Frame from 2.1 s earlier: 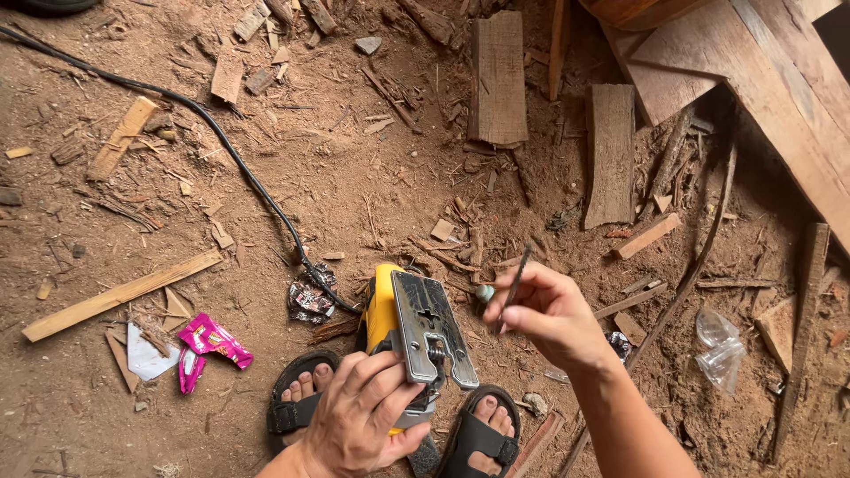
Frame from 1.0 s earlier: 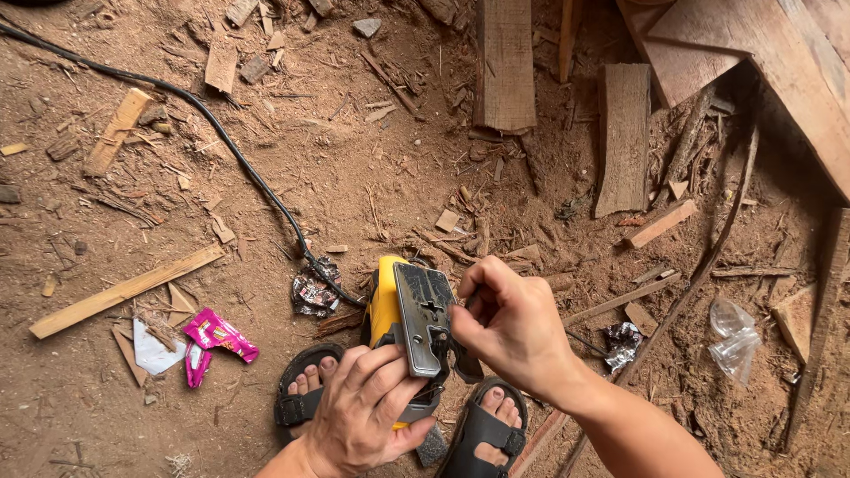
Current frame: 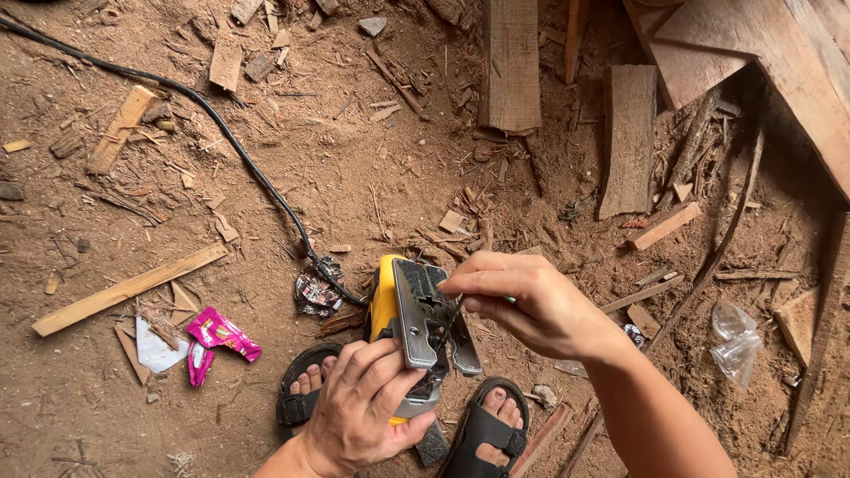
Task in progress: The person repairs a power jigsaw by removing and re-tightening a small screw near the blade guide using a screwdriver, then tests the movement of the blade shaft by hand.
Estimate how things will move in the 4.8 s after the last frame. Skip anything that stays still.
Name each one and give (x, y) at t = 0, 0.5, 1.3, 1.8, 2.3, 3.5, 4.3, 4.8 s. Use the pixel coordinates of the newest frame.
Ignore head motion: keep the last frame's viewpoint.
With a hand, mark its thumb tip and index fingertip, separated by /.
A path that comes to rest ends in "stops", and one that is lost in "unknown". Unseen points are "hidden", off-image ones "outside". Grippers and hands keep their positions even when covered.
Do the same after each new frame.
thin jigsaw blade: (452, 320) (438, 315) (439, 308) (434, 326) (432, 308) (425, 244) (407, 229) (397, 222)
left hand: (429, 412)/(418, 367) (428, 408)/(412, 356) (427, 405)/(410, 351) (428, 414)/(406, 365) (430, 414)/(408, 374) (422, 363)/(400, 307) (438, 323)/(400, 282) (345, 206)/(360, 210)
right hand: (463, 306)/(440, 290) (448, 305)/(442, 275) (459, 279)/(450, 273) (457, 289)/(453, 292) (462, 273)/(458, 287) (435, 230)/(416, 214) (421, 395)/(447, 329) (409, 387)/(437, 325)

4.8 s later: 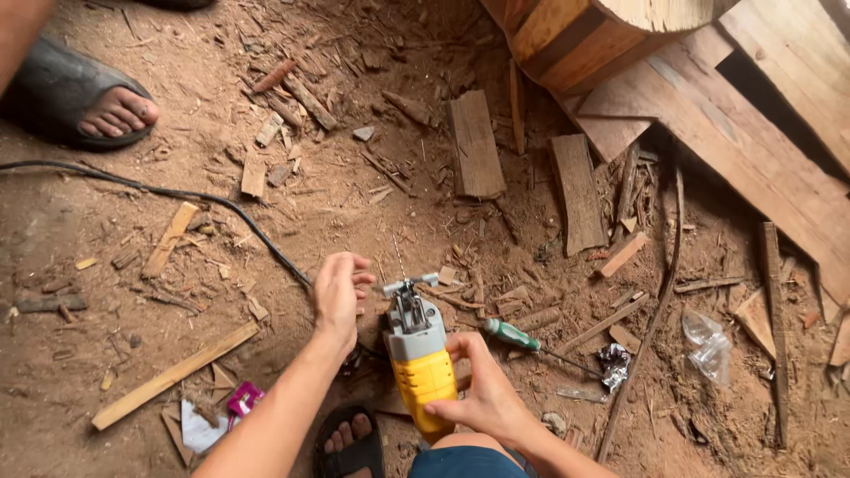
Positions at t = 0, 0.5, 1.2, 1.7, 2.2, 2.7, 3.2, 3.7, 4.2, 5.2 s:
green-handled screwdriver: (534, 345) (534, 345) (534, 345) (532, 342) (604, 320) (723, 372) (614, 348) (561, 330) (555, 323) (548, 326)
left hand: (351, 258)/(364, 261) (398, 262)/(416, 261) (372, 304)/(368, 288) (418, 337)/(403, 310) (399, 328)/(396, 313) (406, 323)/(405, 306) (413, 325)/(412, 307) stops
right hand: (431, 406)/(445, 344) (434, 408)/(449, 349) (442, 411)/(451, 360) (496, 341)/(505, 310) (607, 332)/(607, 312) outside/(843, 397) (766, 380)/(741, 382) (669, 319)/(692, 313) (655, 306)/(679, 299) (718, 313)/(666, 278)

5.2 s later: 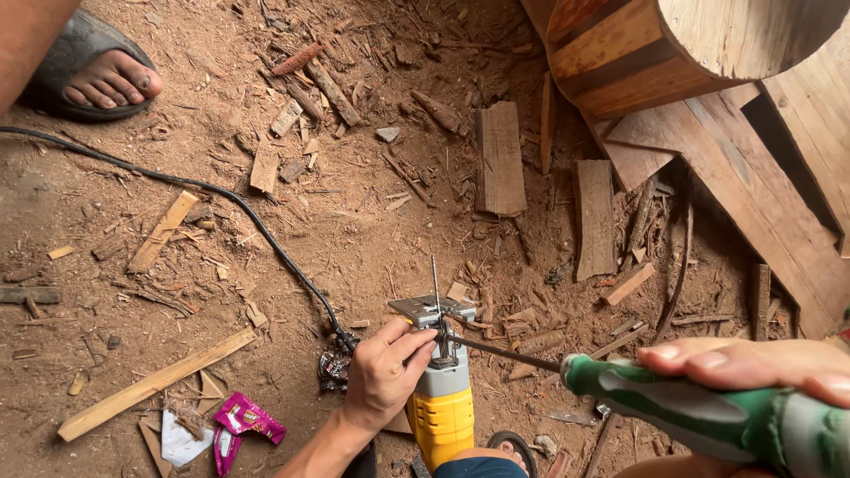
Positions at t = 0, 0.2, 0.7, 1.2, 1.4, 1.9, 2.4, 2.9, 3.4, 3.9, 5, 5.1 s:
thin jigsaw blade: (436, 281) (436, 281) (441, 279) (454, 288) stops
green-handled screwdriver: (598, 380) (596, 380) (598, 392) (631, 410) (629, 411) (627, 414) (624, 411) (601, 395) (588, 407) (590, 406) (585, 410) (585, 418)
left hand: (434, 344)/(433, 331) (434, 344)/(433, 331) (396, 269)/(403, 251) (448, 302)/(464, 288) (450, 304)/(460, 301) (453, 310)/(458, 310) (424, 332)/(420, 322) (447, 350)/(445, 337) stops
right hand: (816, 412)/(773, 372) (816, 412)/(735, 365) (791, 450)/(727, 385) (823, 466)/(753, 393) (828, 471)/(756, 395) (825, 474)/(751, 398) (826, 475)/(752, 398) (820, 471)/(736, 390) outside/(731, 406) outside/(731, 411) outside/(714, 414) outside/(708, 425)

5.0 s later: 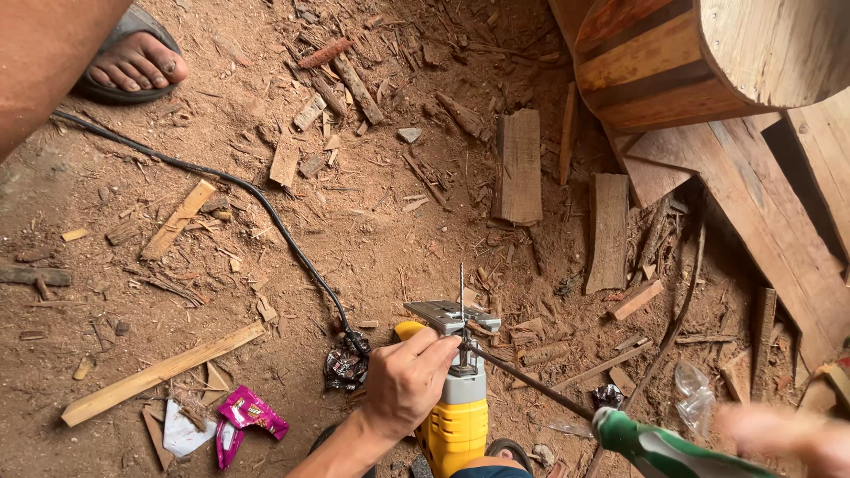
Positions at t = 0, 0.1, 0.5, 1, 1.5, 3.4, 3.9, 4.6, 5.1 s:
left hand: (456, 347)/(456, 341) (455, 348)/(456, 341) (456, 348)/(455, 341) (453, 346)/(455, 340) (455, 347)/(454, 340) (457, 346)/(457, 337) (476, 405)/(450, 368) (477, 409)/(441, 357) (469, 408)/(445, 357)
right hand: outside/(748, 439) outside/(741, 450) outside/(744, 450) outside/(746, 444) (761, 476)/(677, 423) outside outside unknown

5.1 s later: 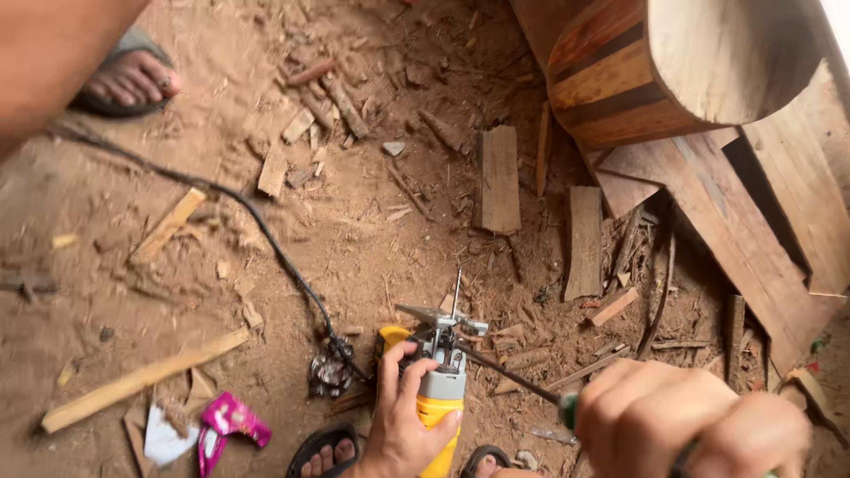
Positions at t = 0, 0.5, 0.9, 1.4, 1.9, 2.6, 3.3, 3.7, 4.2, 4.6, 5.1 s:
green-handled screwdriver: (574, 409) (584, 417) (589, 418) (619, 469) (633, 459) (618, 455) (594, 431) (596, 421) (665, 457) (629, 475) (616, 454)
right hand: (722, 467)/outside outside outside outside outside outside outside/(701, 467) (719, 460)/(725, 440) outside outside outside

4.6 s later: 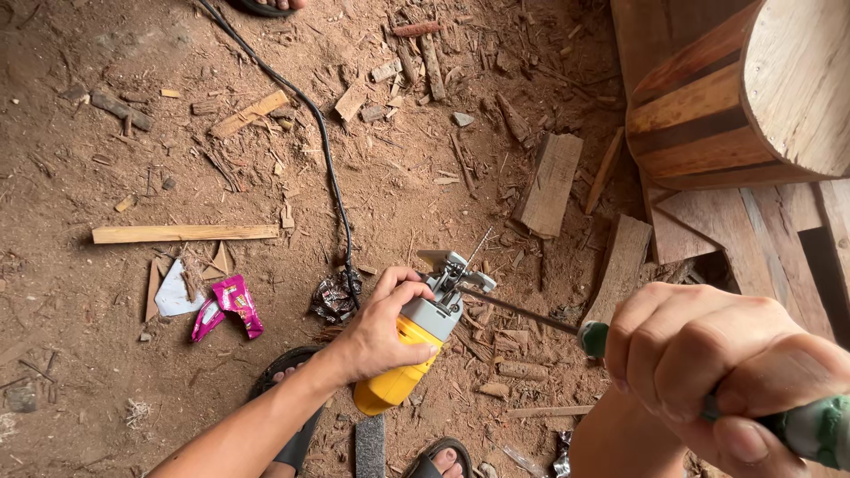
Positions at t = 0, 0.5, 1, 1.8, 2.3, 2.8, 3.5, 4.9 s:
green-handled screwdriver: (594, 340) (586, 317) (563, 303) (539, 305) (537, 305) (548, 298) (558, 292) (582, 303)
right hand: (724, 427)/(736, 400) (721, 386)/(730, 371) (665, 372)/(677, 349) (608, 384)/(636, 371) (629, 395)/(640, 372) (636, 350)/(663, 374) (663, 369)/(667, 324) (703, 313)/(733, 312)

